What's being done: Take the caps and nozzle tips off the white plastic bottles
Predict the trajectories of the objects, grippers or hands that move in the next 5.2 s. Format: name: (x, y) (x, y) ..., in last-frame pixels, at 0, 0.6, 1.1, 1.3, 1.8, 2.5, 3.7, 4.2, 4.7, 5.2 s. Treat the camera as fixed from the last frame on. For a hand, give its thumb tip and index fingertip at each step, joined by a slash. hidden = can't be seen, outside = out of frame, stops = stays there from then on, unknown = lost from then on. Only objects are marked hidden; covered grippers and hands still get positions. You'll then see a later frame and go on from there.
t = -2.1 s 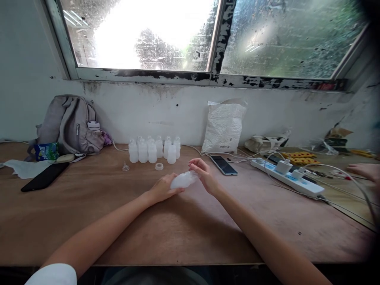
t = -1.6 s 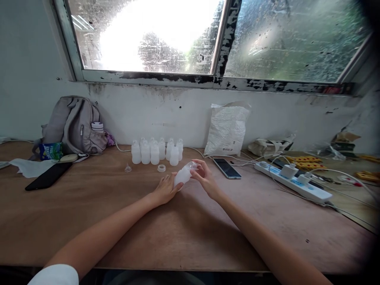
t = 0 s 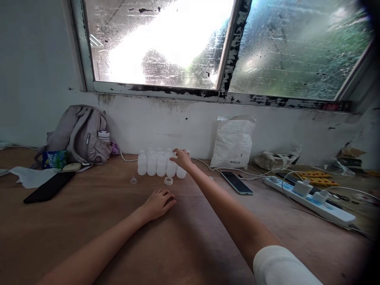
white screw collar ring: (168, 181) (168, 181) (169, 191) (175, 193) (182, 186) (183, 193) (181, 192) (181, 186) (182, 188) (183, 190)
clear nozzle tip: (133, 180) (133, 180) (133, 180) (146, 178) (179, 188) (182, 194) stops
left hand: (175, 202)/(177, 199) (171, 197)/(172, 196) (137, 179)/(133, 177) (148, 177)/(147, 177) (184, 202)/(182, 185) (185, 199)/(183, 190) (186, 195)/(186, 188) (182, 189)/(180, 188) (179, 194)/(180, 189) (180, 193)/(181, 189)
right hand: (171, 158)/(173, 153) (172, 165)/(169, 163) (171, 195)/(172, 189) (177, 198)/(177, 189) (184, 189)/(185, 181) (183, 193)/(182, 192) (187, 188)/(186, 189) (184, 190)/(183, 183) (186, 195)/(182, 186) (185, 193)/(180, 187)

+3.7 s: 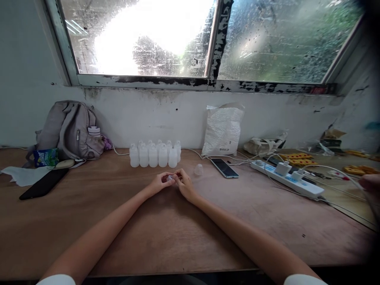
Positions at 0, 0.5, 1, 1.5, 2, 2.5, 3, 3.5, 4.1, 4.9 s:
left hand: (174, 181)/(175, 176) (171, 177)/(170, 176) (169, 181)/(170, 176) (170, 180)/(170, 176) (170, 181)/(170, 177) (169, 180)/(169, 178) (170, 178)/(170, 176) (169, 178)/(169, 178) (169, 181)/(168, 179) (172, 181)/(175, 176)

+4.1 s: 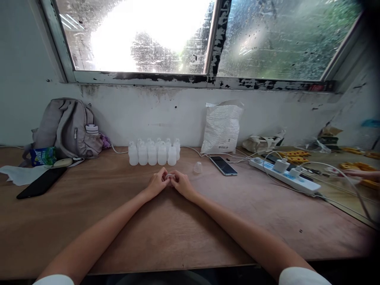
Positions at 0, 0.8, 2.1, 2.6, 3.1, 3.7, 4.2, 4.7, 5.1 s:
white plastic baby bottle: (172, 157) (172, 157) (172, 157) (172, 157) (172, 157) (172, 157) (171, 156) (169, 172) (166, 177)
white screw collar ring: (170, 177) (173, 175) (170, 173) (169, 171) (171, 173) (163, 173) (158, 172) (162, 160) (166, 165)
clear nozzle tip: (170, 177) (172, 175) (170, 173) (169, 167) (172, 172) (165, 171) (161, 170) (163, 156) (167, 162)
left hand: (169, 179)/(168, 177) (171, 179)/(174, 174) (167, 176)/(168, 172) (168, 179)/(169, 168) (168, 173)/(167, 170) (162, 168)/(161, 171) (161, 168)/(156, 171) (159, 157)/(160, 157) (164, 162)/(167, 158)
right hand: (172, 178)/(168, 176) (174, 176)/(174, 174) (172, 177)/(170, 173) (173, 176)/(172, 168) (176, 179)/(172, 168) (175, 164)/(180, 158) (169, 161)/(174, 157) (168, 180)/(170, 175) (164, 187)/(168, 179)

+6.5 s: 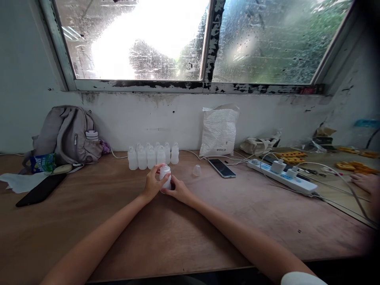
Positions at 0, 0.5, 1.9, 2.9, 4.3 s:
white plastic baby bottle: (166, 181) (165, 181) (167, 190) (165, 187) (173, 190)
white screw collar ring: (165, 170) (165, 171) (169, 174) (167, 171) (173, 171)
clear nozzle tip: (166, 167) (165, 167) (170, 168) (167, 165) (174, 166)
left hand: (168, 174)/(165, 165) (168, 174)/(164, 166) (167, 195)/(175, 189) (167, 191)/(173, 184) (176, 193)/(181, 189)
right hand: (163, 191)/(167, 184) (164, 191)/(166, 184) (173, 171)/(165, 168) (170, 164)/(162, 164) (166, 176)/(161, 170)

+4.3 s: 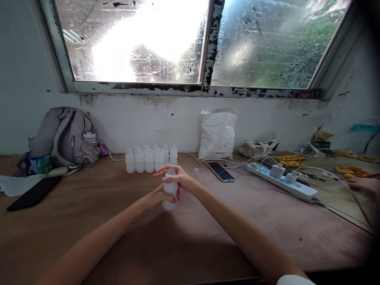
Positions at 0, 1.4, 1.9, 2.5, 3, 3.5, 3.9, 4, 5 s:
white plastic baby bottle: (170, 196) (170, 189) (157, 180) (158, 181) (157, 181) (156, 185) (158, 187) stops
white screw collar ring: (171, 176) (172, 173) (162, 168) (166, 172) (167, 173) (168, 181) (170, 186) stops
clear nozzle tip: (172, 170) (173, 169) (164, 163) (170, 168) (172, 169) (174, 179) (176, 186) stops
clear dome cap: (195, 173) (195, 173) (183, 161) (182, 160) (175, 168) (175, 179) (177, 186) stops
left hand: (174, 199)/(179, 195) (177, 193)/(178, 187) (166, 181)/(161, 171) (164, 180)/(165, 175) (160, 176)/(162, 172) (157, 175)/(158, 178) (155, 175)/(157, 181) stops
right hand: (163, 181)/(158, 174) (163, 175)/(163, 172) (178, 166)/(178, 158) (184, 158)/(181, 158) (174, 167)/(173, 166) (171, 170)/(169, 177) (171, 172)/(169, 179) stops

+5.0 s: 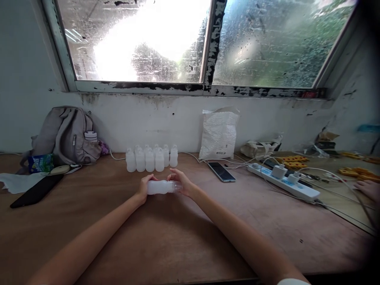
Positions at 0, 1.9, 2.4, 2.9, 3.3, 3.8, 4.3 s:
white plastic baby bottle: (157, 188) (173, 223) (171, 202) (171, 199) (173, 203) (175, 194) (173, 188)
white screw collar ring: (170, 187) (183, 224) (181, 208) (184, 200) (185, 206) (187, 188) (178, 177)
clear nozzle tip: (176, 187) hidden (187, 212) (190, 200) (191, 208) (193, 187) (180, 171)
clear dome cap: (177, 187) hidden (188, 213) (192, 200) (193, 208) (193, 187) (180, 171)
left hand: (154, 174)/(157, 181) (164, 237)/(159, 229) (167, 194)/(172, 195) (168, 186)/(170, 196) (168, 199)/(170, 199) (172, 193)/(175, 191) (168, 185)/(174, 187)
right hand: (171, 169)/(170, 180) (172, 204)/(175, 214) (180, 187)/(169, 204) (186, 181)/(181, 191) (182, 193)/(178, 196) (194, 179)/(185, 180) (181, 190)/(177, 180)

